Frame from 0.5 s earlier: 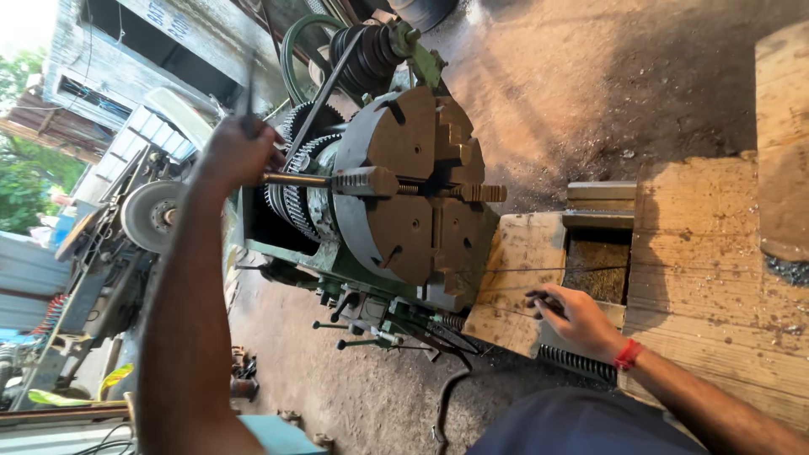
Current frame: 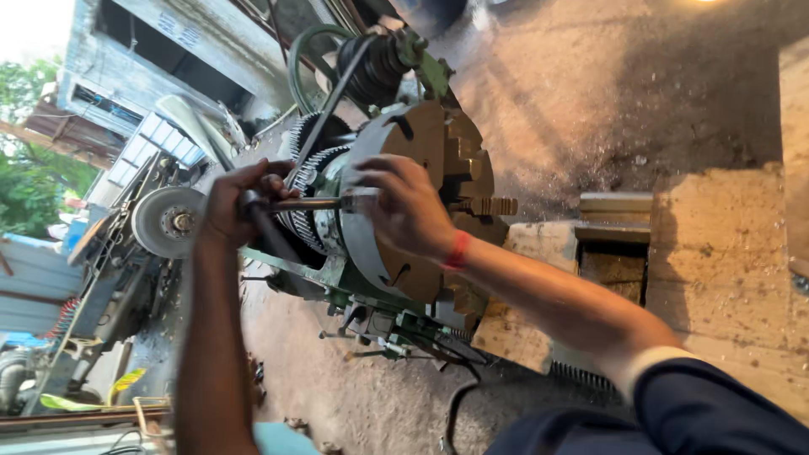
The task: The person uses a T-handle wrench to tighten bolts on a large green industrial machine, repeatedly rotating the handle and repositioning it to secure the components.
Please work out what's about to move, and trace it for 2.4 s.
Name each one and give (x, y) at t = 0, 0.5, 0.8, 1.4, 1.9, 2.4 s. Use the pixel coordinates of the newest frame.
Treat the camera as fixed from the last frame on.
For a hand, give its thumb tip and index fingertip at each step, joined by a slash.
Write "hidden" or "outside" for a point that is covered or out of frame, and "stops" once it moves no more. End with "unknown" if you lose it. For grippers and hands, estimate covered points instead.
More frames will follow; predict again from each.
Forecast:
T-handle chuck wrench: (268, 209) (249, 151) (256, 154) (258, 123) (259, 102) (273, 127)
round four-jaw lathe chuck: (417, 205) (413, 174) (410, 173) (389, 196) (382, 242) (375, 242)
left hand: (270, 150)/(289, 162) (271, 134)/(268, 165) (271, 127)/(260, 148) unknown
right hand: (370, 203)/(366, 187) (337, 199)/(330, 189) (346, 199)/(340, 192) (348, 166)/(340, 172) (361, 141)/(351, 150) (369, 143)/(353, 147)

